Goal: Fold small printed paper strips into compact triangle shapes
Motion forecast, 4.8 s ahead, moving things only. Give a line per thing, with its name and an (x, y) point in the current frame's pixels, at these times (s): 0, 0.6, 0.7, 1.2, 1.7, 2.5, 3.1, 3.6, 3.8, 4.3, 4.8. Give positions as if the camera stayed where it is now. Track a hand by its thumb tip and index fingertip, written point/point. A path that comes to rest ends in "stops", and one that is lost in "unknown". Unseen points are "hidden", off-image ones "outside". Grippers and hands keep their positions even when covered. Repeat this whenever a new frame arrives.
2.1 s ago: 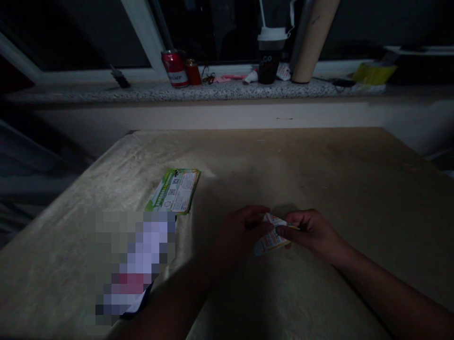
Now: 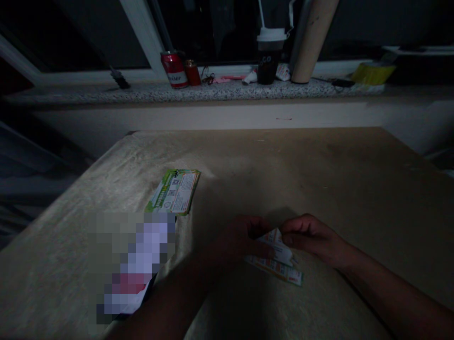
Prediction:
folded printed paper: (277, 257) (276, 257) (276, 256) (275, 245) (271, 230) (272, 230) (278, 230) (271, 226) (272, 229) (271, 230) (280, 251)
left hand: (280, 261)/(273, 242) (279, 261)/(273, 236) (280, 260)/(273, 237) (277, 250)/(272, 230) (270, 235)/(276, 231) (272, 233)/(272, 230) (270, 234)/(278, 234) (266, 223)/(265, 227) (270, 226)/(264, 231) (273, 226)/(268, 224) (285, 251)/(274, 226)
right hand: (282, 243)/(283, 253) (285, 248)/(285, 256) (286, 248)/(286, 257) (284, 240)/(283, 250) (280, 228)/(287, 241) (281, 228)/(291, 241) (283, 226)/(290, 238) (284, 223)/(282, 228) (280, 225)/(283, 236) (282, 226)/(286, 239) (277, 233)/(274, 234)

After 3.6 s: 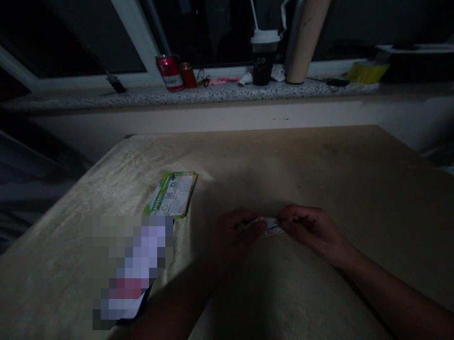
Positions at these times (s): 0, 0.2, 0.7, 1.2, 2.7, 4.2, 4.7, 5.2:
folded printed paper: (268, 227) (269, 230) (268, 231) (277, 251) (270, 233) (261, 230) stops
left hand: (263, 224)/(262, 228) (267, 227)/(261, 232) (270, 227)/(265, 225) (282, 251)/(271, 227) (256, 227)/(259, 226) (256, 240)/(253, 241) (244, 240)/(247, 241) (253, 240)/(252, 244)
right hand: (280, 224)/(278, 228) (277, 225)/(280, 236) (278, 226)/(283, 239) (273, 233)/(271, 235) (278, 218)/(277, 218) (273, 244)/(265, 238) (276, 243)/(268, 242) (278, 243)/(269, 243)

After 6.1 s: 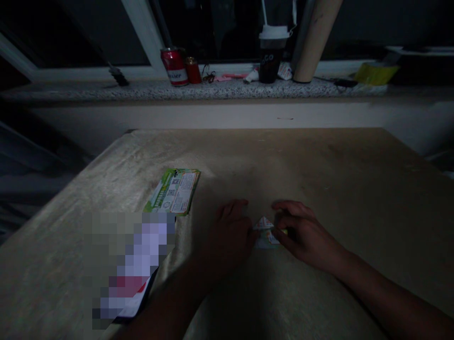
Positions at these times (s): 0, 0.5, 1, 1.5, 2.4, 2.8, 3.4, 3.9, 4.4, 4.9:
folded printed paper: (265, 233) (265, 233) (265, 233) (266, 232) (266, 233) (266, 234) (262, 230) (266, 233) (272, 242) (269, 226)
left hand: (256, 232)/(250, 234) (257, 232)/(249, 236) (257, 231)/(249, 235) (265, 232)/(250, 232) (248, 235)/(241, 237) (241, 235)/(237, 232) (246, 237)/(254, 231) (245, 240)/(252, 232) (255, 237)/(256, 230) (269, 222)/(270, 221)
right hand: (277, 231)/(277, 236) (275, 230)/(276, 235) (276, 230)/(276, 235) (275, 232)/(277, 236) (285, 233)/(292, 237) (289, 233)/(294, 236) (263, 234)/(273, 237) (281, 230)/(280, 221) (269, 226)/(271, 228) (285, 219)/(281, 216)

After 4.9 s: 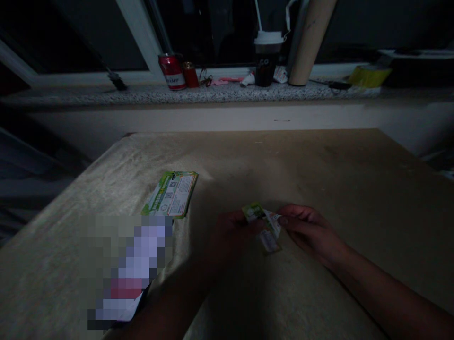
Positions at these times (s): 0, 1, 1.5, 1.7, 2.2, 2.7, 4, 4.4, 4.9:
folded printed paper: (266, 228) (266, 229) (267, 236) (268, 237) (266, 237) (266, 234) stops
left hand: (266, 223)/(267, 222) (255, 228)/(257, 230) (255, 242)/(258, 241) (257, 245)/(257, 245) (253, 248)/(249, 250) (256, 240)/(250, 240) (265, 240)/(251, 233) stops
right hand: (281, 221)/(277, 217) (279, 240)/(273, 231) (284, 250)/(274, 245) (283, 251)/(275, 247) (281, 252)/(273, 245) (279, 239)/(273, 239) (279, 235)/(277, 239) stops

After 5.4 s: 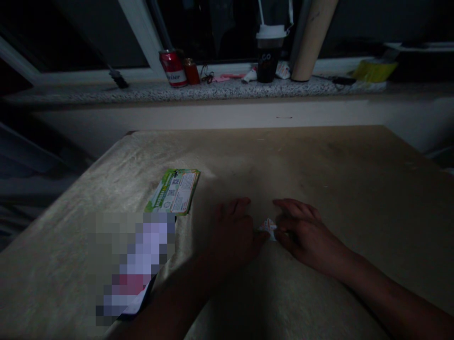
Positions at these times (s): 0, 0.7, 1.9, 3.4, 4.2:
left hand: (265, 234)/(252, 230) (265, 236)/(252, 235) (246, 234)/(247, 231) (254, 241)/(256, 236) (255, 232)/(259, 234)
right hand: (280, 232)/(278, 235) (276, 236)/(279, 236) (293, 232)/(290, 232) (277, 234)/(280, 237) (282, 254)/(275, 246)

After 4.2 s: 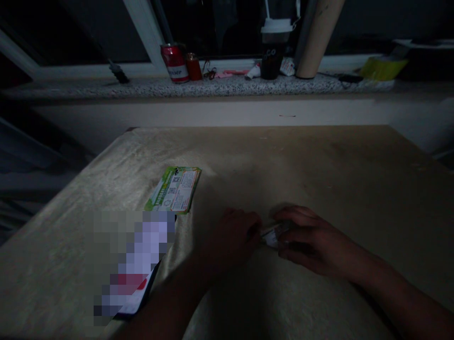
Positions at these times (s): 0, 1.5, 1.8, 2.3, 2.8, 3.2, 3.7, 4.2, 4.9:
left hand: (257, 233)/(260, 234) (258, 237)/(259, 237) (256, 229)/(259, 232) (256, 229)/(259, 232) (261, 234)/(258, 224) (260, 232)/(257, 225) (259, 234)/(256, 229) (253, 233)/(256, 230) (266, 233)/(264, 230)
right hand: (284, 255)/(277, 247) (270, 233)/(269, 230) (269, 233)/(268, 229) (268, 233)/(268, 229) (271, 230)/(266, 230) (272, 230)/(267, 230) (271, 230)/(267, 230) (278, 230)/(274, 227) (279, 222)/(277, 225)

